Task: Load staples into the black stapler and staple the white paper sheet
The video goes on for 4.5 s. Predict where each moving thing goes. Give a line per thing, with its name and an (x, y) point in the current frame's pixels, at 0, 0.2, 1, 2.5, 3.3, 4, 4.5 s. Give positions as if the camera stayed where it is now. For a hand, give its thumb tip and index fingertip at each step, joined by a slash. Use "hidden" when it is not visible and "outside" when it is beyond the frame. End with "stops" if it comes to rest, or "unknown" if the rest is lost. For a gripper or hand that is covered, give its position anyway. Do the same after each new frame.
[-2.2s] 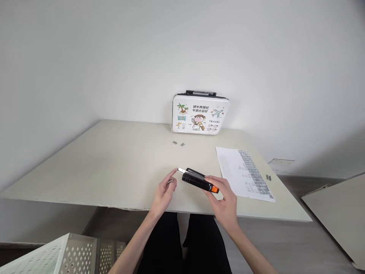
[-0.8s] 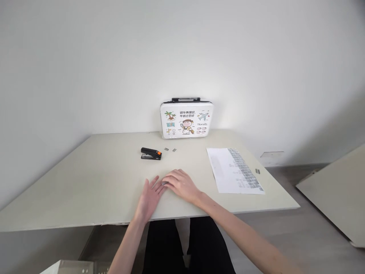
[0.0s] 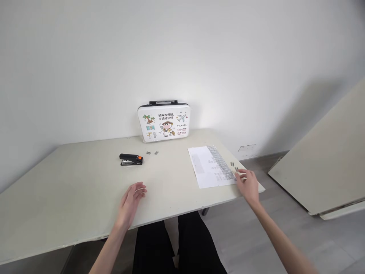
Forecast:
white printed paper sheet: (211, 166) (211, 166) (211, 166) (211, 166) (211, 166) (198, 174) (156, 194)
left hand: (137, 185)/(141, 185) (146, 184)/(138, 194) (142, 193)/(133, 197) (141, 194)/(134, 197) (140, 195)/(133, 198) (141, 193)/(134, 198) (151, 193)/(149, 184)
right hand: (236, 172)/(238, 171) (208, 182)/(206, 183) (189, 190)/(189, 194) (191, 190)/(190, 194) (211, 175)/(208, 169) (193, 178)/(197, 167) (194, 174)/(191, 168)

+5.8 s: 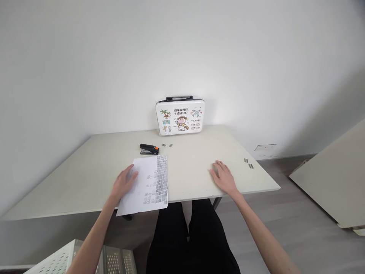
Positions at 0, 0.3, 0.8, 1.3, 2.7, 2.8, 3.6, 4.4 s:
black stapler with orange button: (149, 149) (149, 149) (149, 149) (149, 149) (161, 143) (170, 146) (204, 172) (203, 173)
white printed paper sheet: (145, 183) (145, 184) (146, 184) (150, 177) stops
left hand: (136, 173)/(133, 166) (137, 175)/(134, 167) (137, 175)/(136, 168) (137, 175)/(136, 168) (161, 143)/(159, 142) (167, 146)/(167, 144) (203, 174)/(203, 166) (175, 177)/(172, 162)

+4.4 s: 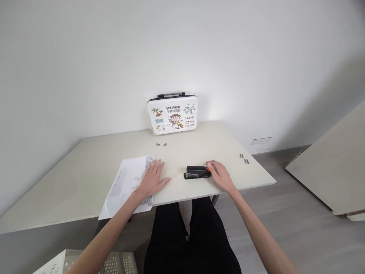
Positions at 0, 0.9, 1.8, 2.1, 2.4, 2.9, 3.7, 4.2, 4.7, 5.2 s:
short strip of staples: (165, 145) (165, 145) (169, 153) (170, 157) (171, 160) (178, 171) (179, 172) stops
left hand: (169, 178)/(165, 163) (187, 176)/(186, 174) (171, 146)/(173, 148) (168, 152)/(170, 149) (170, 158)/(172, 157) (178, 170)/(179, 167) (177, 172)/(178, 169) (177, 172)/(178, 169) (176, 173)/(178, 169) (179, 175)/(179, 170)

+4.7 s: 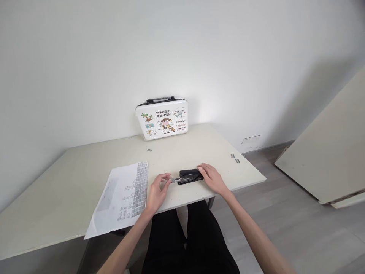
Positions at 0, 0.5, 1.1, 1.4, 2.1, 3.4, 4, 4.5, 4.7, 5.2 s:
white printed paper sheet: (120, 196) (120, 196) (120, 196) (120, 196) (121, 196) (155, 182) (159, 179) (159, 179) (162, 177) (163, 175)
left hand: (169, 180)/(171, 176) (172, 182)/(172, 177) (181, 182)/(178, 182) (184, 179)/(181, 177) (140, 211)/(136, 189) (173, 190)/(169, 176) (180, 191)/(181, 181) (185, 192)/(183, 179) (189, 190)/(186, 178) (187, 192)/(185, 175)
right hand: (201, 169)/(196, 170) (201, 169)/(196, 170) (197, 175)/(196, 170) (198, 179)/(197, 170) (199, 177)/(198, 172) (199, 180)/(197, 174) (198, 179)/(197, 175) (199, 180)/(198, 174) (198, 180)/(198, 175) (191, 172)/(190, 169)

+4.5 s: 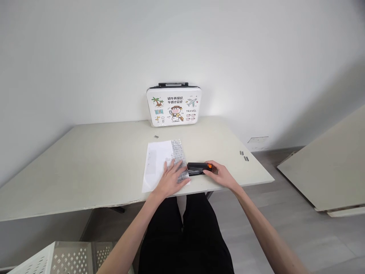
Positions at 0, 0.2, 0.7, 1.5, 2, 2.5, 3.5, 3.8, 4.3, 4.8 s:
right hand: (205, 170)/(204, 166) (205, 171)/(204, 166) (199, 162)/(197, 159) (183, 156)/(183, 161) (183, 158)/(182, 161) (184, 159)/(182, 162) (187, 160)/(183, 159) stops

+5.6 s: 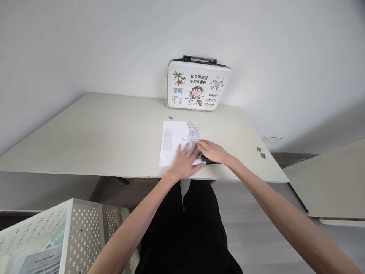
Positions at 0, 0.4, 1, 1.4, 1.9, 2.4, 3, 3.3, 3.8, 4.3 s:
black stapler with orange button: (210, 159) (215, 157) (217, 158) (226, 157) (228, 154) (236, 148) (236, 147) (215, 150) (194, 152) (194, 153)
white printed paper sheet: (181, 143) (180, 144) (181, 143) (183, 142) (184, 142) (209, 144) (237, 140) stops
left hand: (205, 165)/(202, 149) (205, 165)/(201, 149) (204, 164)/(201, 151) (203, 165)/(202, 150) (168, 155)/(166, 142) (197, 159)/(193, 145) (223, 152)/(220, 140) (183, 147)/(181, 137) (175, 145)/(175, 142) (169, 140)/(170, 140)
right hand: (200, 146)/(195, 145) (197, 147)/(195, 140) (221, 147)/(218, 158) (237, 150)/(231, 158) (226, 156)/(226, 153) (237, 149)/(236, 148) (236, 149)/(236, 145) (214, 153)/(214, 150) (202, 150)/(197, 148) (210, 150)/(202, 151)

